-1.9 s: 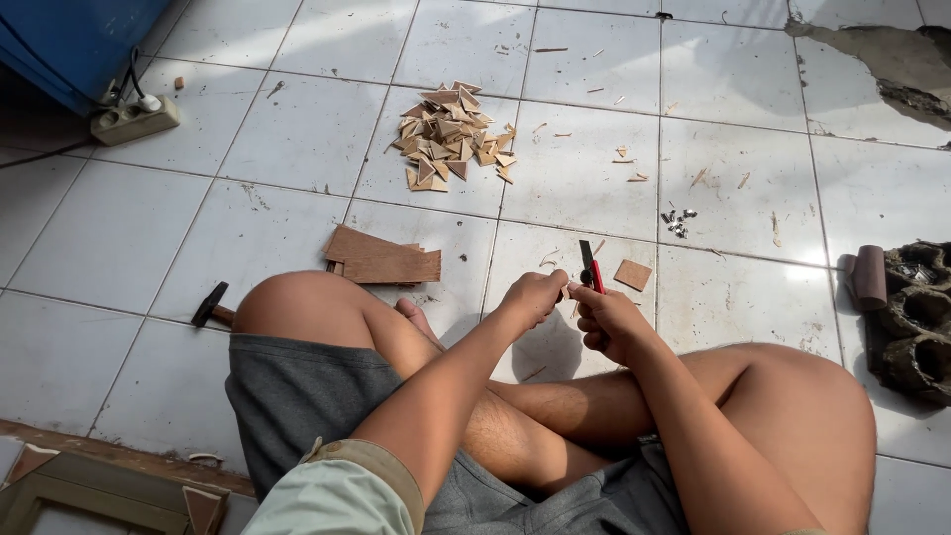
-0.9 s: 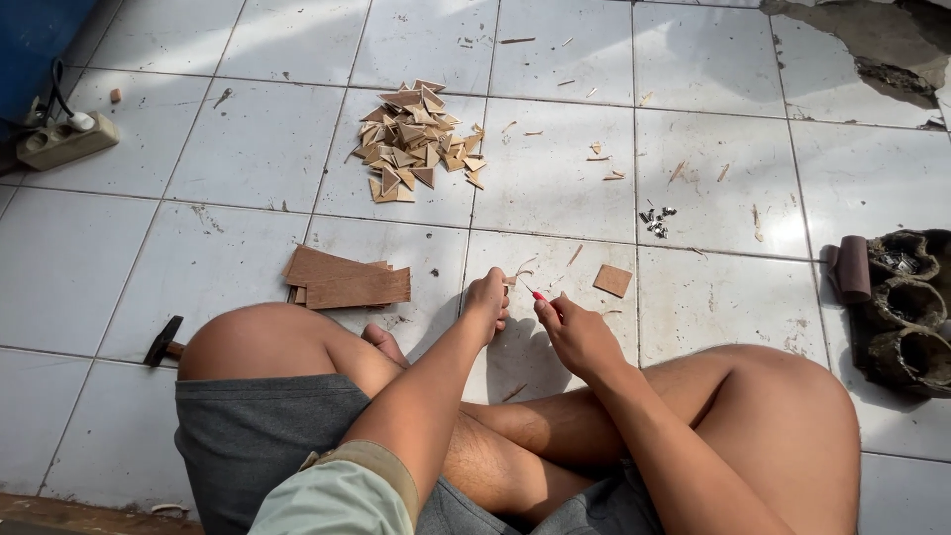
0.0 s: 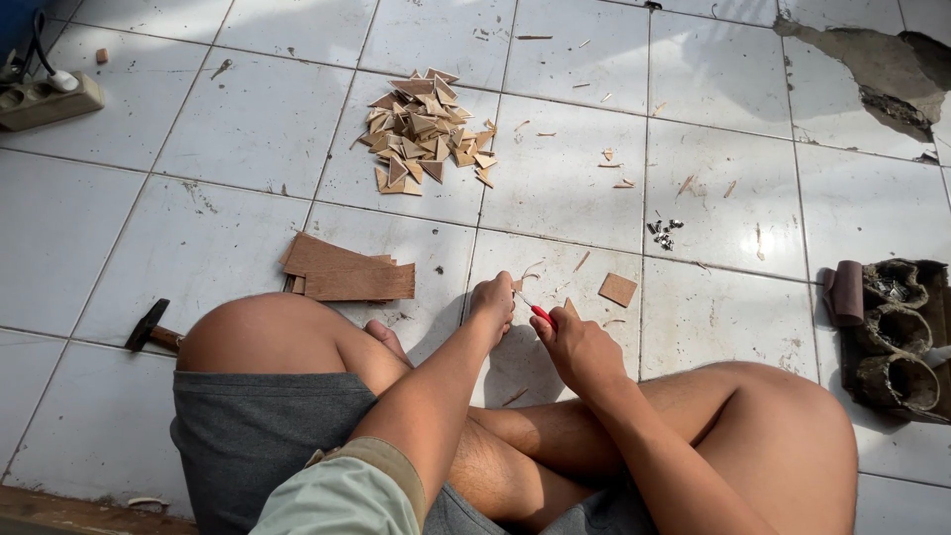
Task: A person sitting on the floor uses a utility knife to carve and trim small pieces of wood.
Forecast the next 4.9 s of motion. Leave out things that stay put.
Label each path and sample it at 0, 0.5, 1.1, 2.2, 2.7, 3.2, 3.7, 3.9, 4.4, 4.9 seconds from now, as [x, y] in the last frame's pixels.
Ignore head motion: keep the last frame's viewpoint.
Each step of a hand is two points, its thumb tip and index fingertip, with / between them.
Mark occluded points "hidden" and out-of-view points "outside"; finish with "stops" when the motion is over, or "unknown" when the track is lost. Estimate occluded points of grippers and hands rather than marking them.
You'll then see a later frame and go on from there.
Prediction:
red utility knife: [539, 312] [534, 300] [535, 300] [596, 274] [587, 288] [584, 297] [639, 278] [683, 292] [590, 293] [573, 286]
small plywood triangle: [516, 284] [515, 286] [516, 289] [557, 297] [544, 332] hidden hidden hidden hidden hidden
small plywood triangle: hidden hidden hidden [575, 323] [575, 323] [585, 314] [623, 280] [672, 291] [569, 313] [556, 297]
left hand: [509, 283]/[510, 295] [507, 280]/[510, 296] [510, 281]/[510, 298] [557, 295]/[552, 304] [551, 326]/[553, 321] [474, 241]/[464, 236] [583, 321]/[557, 274] [611, 366]/[606, 326] [547, 296]/[542, 294] [536, 302]/[538, 302]
right hand: [541, 316]/[551, 332] [532, 302]/[546, 318] [532, 302]/[548, 317] [574, 293]/[576, 300] [581, 317]/[586, 325] [577, 329]/[595, 319] [609, 288]/[610, 299] [642, 295]/[647, 305] [559, 314]/[565, 317] [551, 302]/[553, 304]

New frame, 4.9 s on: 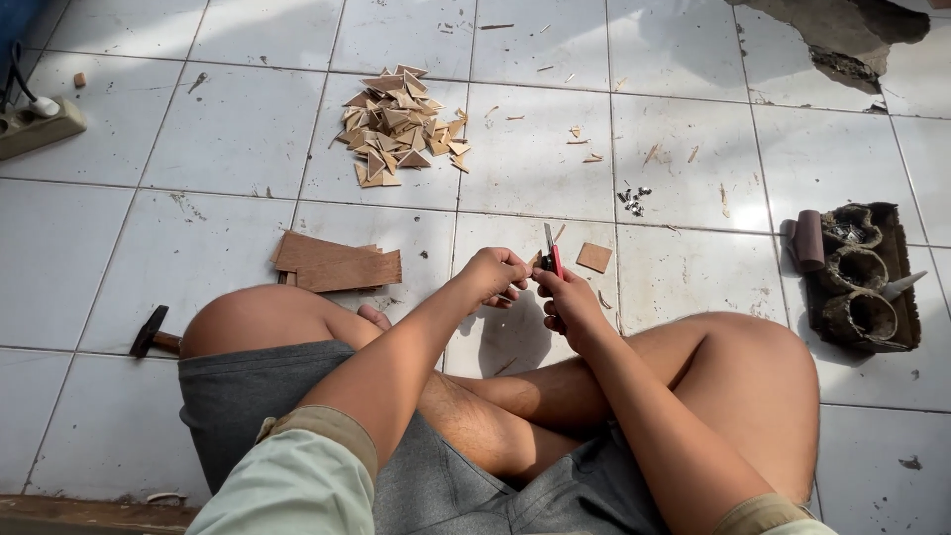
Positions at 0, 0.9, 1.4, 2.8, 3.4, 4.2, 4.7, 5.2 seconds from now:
red utility knife: [554, 256] [547, 261] [560, 250] [531, 282] [526, 281] [567, 261] [560, 269] [527, 292]
small plywood triangle: [535, 263] [511, 250] [519, 251] [499, 263] [499, 255] [518, 267] [516, 264] [500, 268]
left hand: [522, 276]/[524, 276] [503, 257]/[503, 267] [510, 249]/[502, 268] [494, 264]/[502, 272] [491, 259]/[500, 270] [512, 263]/[511, 275] [512, 267]/[509, 277] [493, 266]/[495, 280]
right hand: [534, 272]/[537, 275] [543, 276]/[544, 274] [535, 265]/[544, 250] [530, 283]/[536, 298] [524, 280]/[529, 299] [545, 265]/[543, 282] [542, 272]/[551, 299] [528, 295]/[536, 309]

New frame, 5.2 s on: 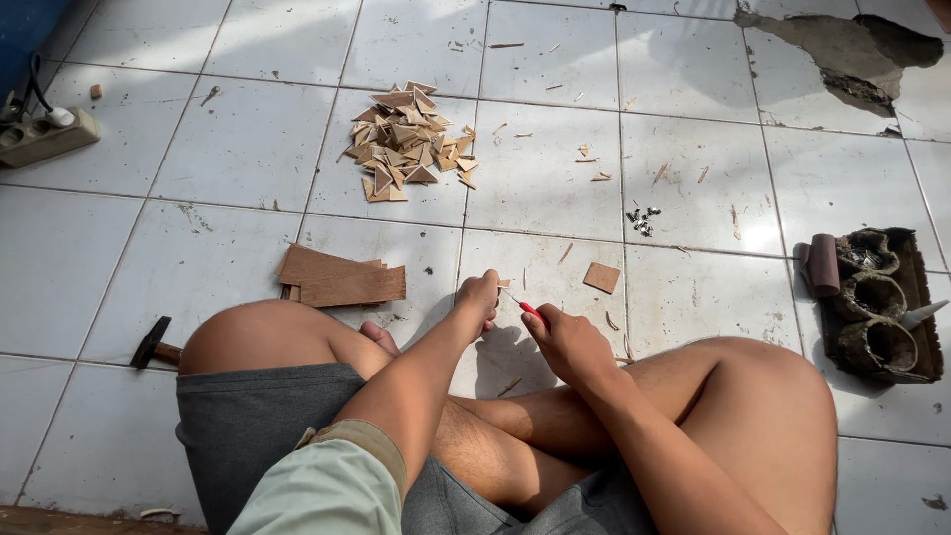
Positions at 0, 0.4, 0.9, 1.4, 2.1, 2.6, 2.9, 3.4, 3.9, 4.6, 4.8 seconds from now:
red utility knife: [529, 309] [533, 307] [529, 305] [531, 312] [535, 300] [582, 269] [611, 246] [626, 262] [679, 266] [577, 266] [568, 263]
small plywood triangle: [502, 284] [506, 282] [505, 286] [507, 287] [505, 287] [541, 290] [538, 299] hidden hidden hidden hidden
square plywood piece: [602, 276] [602, 276] [602, 276] [602, 276] [602, 276] [602, 276] [601, 276] [601, 274] [635, 265] [523, 264] [520, 268]
left hand: [495, 282]/[497, 295] [496, 280]/[502, 296] [495, 284]/[502, 299] [499, 285]/[505, 303] [500, 284]/[500, 297] [541, 287]/[535, 296] [537, 293]/[532, 298] [491, 220]/[466, 205] [633, 302]/[636, 320] [506, 263]/[507, 258] [499, 280]/[511, 255]
right hand: [530, 312]/[538, 326] [532, 311]/[540, 324] [532, 307]/[540, 322] [529, 314]/[540, 332] [534, 302]/[542, 326] [551, 280]/[567, 296] [587, 256]/[592, 283] [609, 275]/[611, 286] [651, 269]/[643, 278] [560, 270]/[561, 285] [559, 264]/[551, 287]

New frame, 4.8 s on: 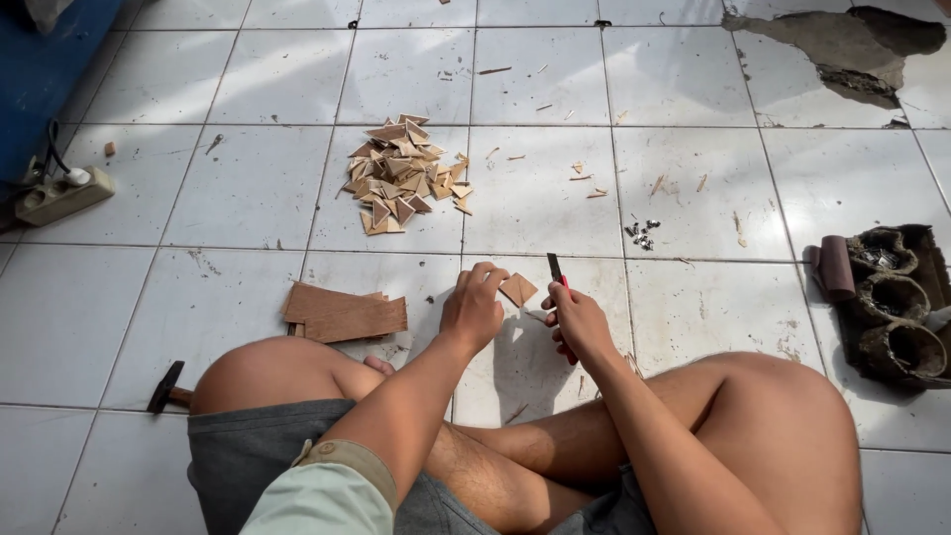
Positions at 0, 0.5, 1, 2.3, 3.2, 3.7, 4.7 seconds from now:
red utility knife: [562, 284] [531, 282] [529, 280] [551, 284] [565, 329] [583, 303] [565, 286]
square plywood piece: [517, 290] [526, 279] [526, 280] [534, 282] [531, 286] [549, 310] [532, 303]
left hand: [495, 304]/[505, 278] [514, 288]/[513, 294] [513, 289]/[510, 289] [525, 294]/[522, 296] [522, 295]/[520, 289] [549, 311]/[548, 307] [527, 307]/[532, 306]
right hand: [552, 285]/[546, 308] [533, 293]/[542, 310] [529, 290]/[542, 309] [548, 290]/[552, 310] [563, 336]/[582, 356] [556, 326]/[562, 325] [549, 314]/[555, 317]

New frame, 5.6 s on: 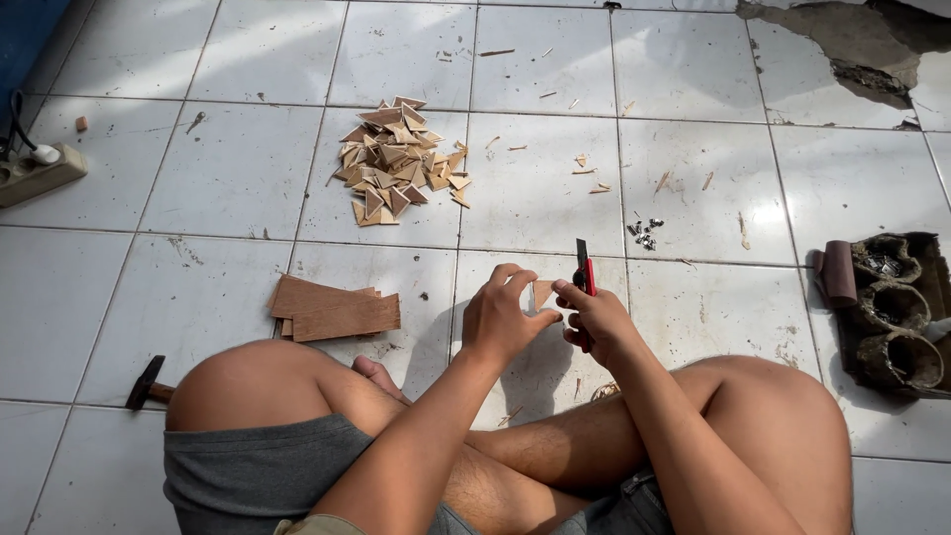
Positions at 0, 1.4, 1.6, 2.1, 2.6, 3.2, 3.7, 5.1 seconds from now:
red utility knife: [587, 276] [531, 333] [531, 337] [531, 332] [527, 336] [530, 329] [581, 299] [531, 330]
square plywood piece: [542, 293] [510, 316] [513, 321] hidden hidden [511, 315] [527, 314] [499, 304]
left hand: [551, 312]/[532, 280] [497, 316]/[497, 317] [503, 324]/[501, 326] [506, 326]/[502, 330] [504, 328]/[500, 335] [502, 322]/[499, 327] [527, 315]/[541, 306] [487, 303]/[502, 314]
right hand: [560, 289]/[564, 303] [528, 343]/[548, 359] [527, 350]/[548, 364] [524, 346]/[545, 362] [518, 346]/[541, 363] [519, 339]/[543, 358] [562, 301]/[557, 319] [532, 333]/[542, 350]

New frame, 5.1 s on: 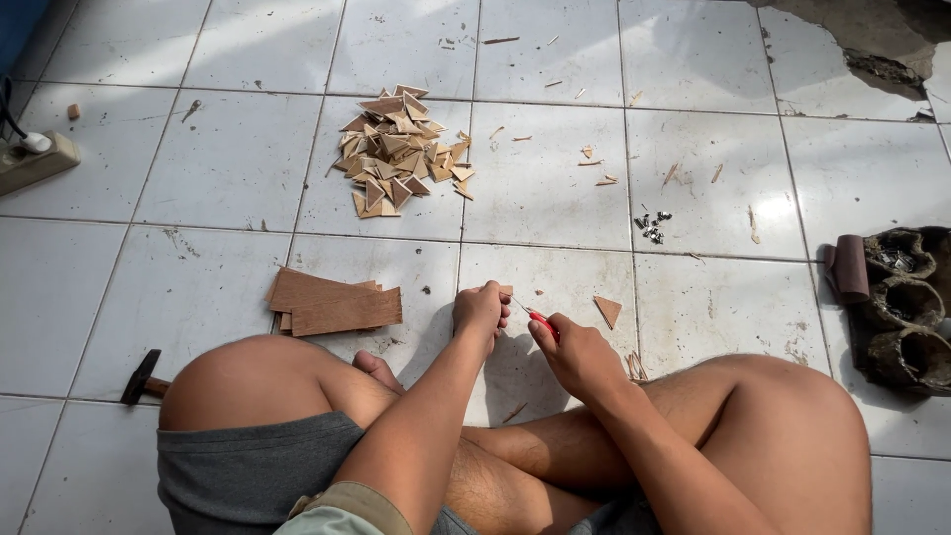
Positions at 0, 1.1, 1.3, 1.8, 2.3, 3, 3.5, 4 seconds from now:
red utility knife: [538, 318] [538, 318] [537, 317] [538, 318] [532, 316] [544, 326] [564, 292] [537, 311]
square plywood piece: [505, 293] [507, 293] [506, 292] [506, 292] [506, 294] [502, 298] [533, 309] [501, 300]
left hand: [493, 292]/[508, 302] [494, 289]/[508, 301] [495, 289]/[509, 301] [496, 289]/[508, 301] [497, 290]/[508, 302] [491, 296]/[505, 308] [528, 300]/[534, 315] [499, 300]/[495, 313]

